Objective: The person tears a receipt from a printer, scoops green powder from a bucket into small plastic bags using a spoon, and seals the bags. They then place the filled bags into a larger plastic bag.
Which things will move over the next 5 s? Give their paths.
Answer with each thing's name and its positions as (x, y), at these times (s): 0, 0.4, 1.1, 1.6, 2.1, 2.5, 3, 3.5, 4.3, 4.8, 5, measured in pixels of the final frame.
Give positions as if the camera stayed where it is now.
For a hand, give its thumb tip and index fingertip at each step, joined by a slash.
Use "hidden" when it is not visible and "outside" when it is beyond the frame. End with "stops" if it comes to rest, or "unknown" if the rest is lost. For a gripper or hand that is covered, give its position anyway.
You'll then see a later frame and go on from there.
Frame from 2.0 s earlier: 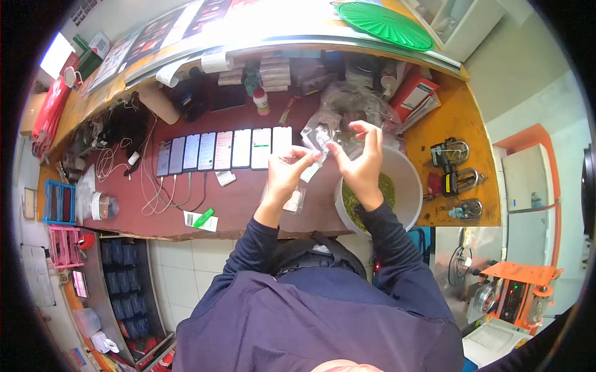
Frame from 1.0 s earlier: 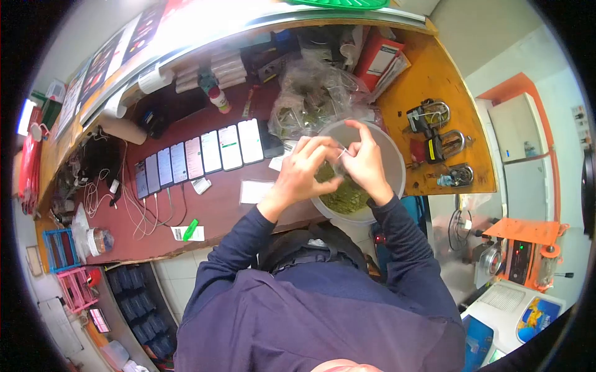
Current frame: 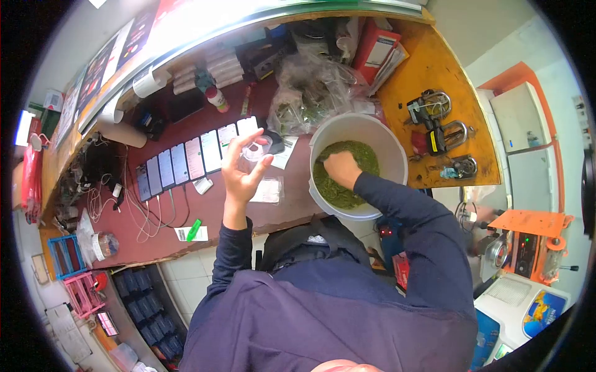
small clear zip bag: (255, 150) (269, 150) (358, 152) (363, 159) (358, 161) (347, 167) hidden hidden hidden hidden hidden
small clear zip bag: hidden hidden hidden hidden hidden hidden (243, 168) (252, 163) (297, 144) (335, 139) (280, 145)
dark spoon: (321, 162) (349, 169) (376, 149) hidden hidden hidden (326, 157) stops
left hand: (272, 153)/(258, 128) (287, 159)/(269, 125) (373, 163)/(372, 132) (366, 145)/(359, 141) (349, 146)/(348, 149) (345, 148)/(338, 154) (222, 133)/(244, 127) (214, 136)/(241, 120) (289, 144)/(279, 150) (338, 155)/(340, 134) (290, 149)/(285, 122)
right hand: (333, 166)/(334, 166) (358, 170)/(350, 166) (397, 157)/(391, 146) (371, 158)/(368, 151) (377, 156)/(373, 163) (357, 156)/(356, 158) (313, 90)/(326, 83) (259, 157)/(264, 156) (308, 140)/(321, 146) (335, 134)/(341, 108) (332, 147)/(325, 135)

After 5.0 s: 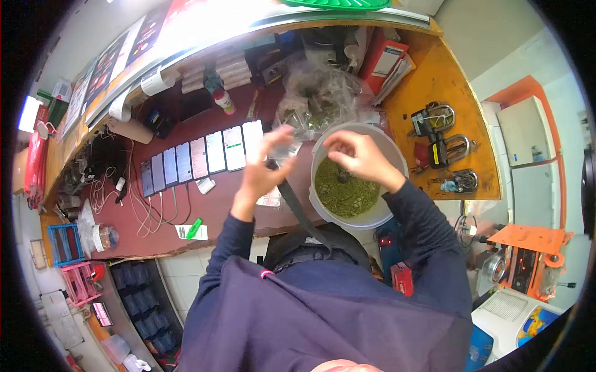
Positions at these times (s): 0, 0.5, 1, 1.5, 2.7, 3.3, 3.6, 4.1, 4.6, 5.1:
small clear zip bag: (282, 152) (218, 186) (227, 170) (295, 157) (302, 164) (362, 164) (362, 160) (371, 171) (370, 178) (328, 145)
dark spoon: (344, 171) (352, 172) (342, 185) (368, 169) (367, 173) (374, 157) (390, 155) (337, 185) stops
left hand: (292, 156)/(288, 129) (204, 178)/(188, 153) (226, 169)/(197, 140) (313, 170)/(281, 114) (324, 175)/(297, 120) (375, 176)/(374, 127) (373, 169)/(370, 124) (364, 152)/(363, 151) (368, 162)/(367, 161) (307, 124)/(309, 125)
right hand: (333, 156)/(327, 144) (354, 164)/(356, 165) (356, 185)/(353, 183) (393, 179)/(385, 171) (391, 179)/(387, 172) (406, 170)/(399, 159) (408, 175)/(410, 160) (387, 161)/(380, 163) (376, 168)/(377, 170) (341, 121)/(342, 130)

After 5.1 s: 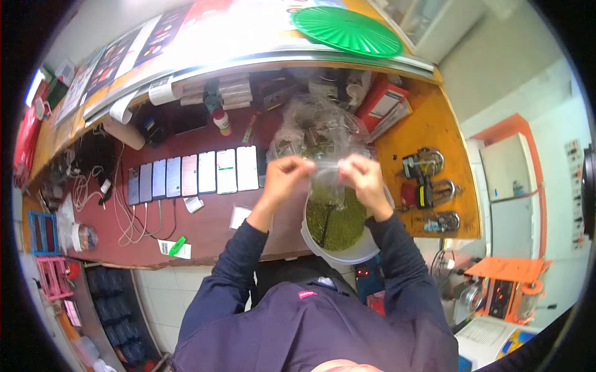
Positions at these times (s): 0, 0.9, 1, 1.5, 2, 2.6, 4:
large clear plastic bag of filled packets: (319, 130) (323, 126) (320, 125) (312, 123) (290, 119) (175, 180) (292, 131)
white bucket of green powder: (345, 216) (345, 216) (345, 216) (345, 216) (345, 216) (336, 227) (349, 188)
left hand: (309, 162)/(310, 163) (300, 98)/(303, 89) (297, 99)/(302, 84) (249, 101)/(249, 96) (314, 113)/(311, 99) (105, 174)/(88, 163) (260, 239)/(262, 210)
right hand: (343, 163)/(342, 171) (364, 101)/(361, 99) (372, 98)/(373, 99) (379, 102)/(374, 89) (306, 117)/(305, 71) (371, 208)/(367, 195) (389, 223)/(395, 225)

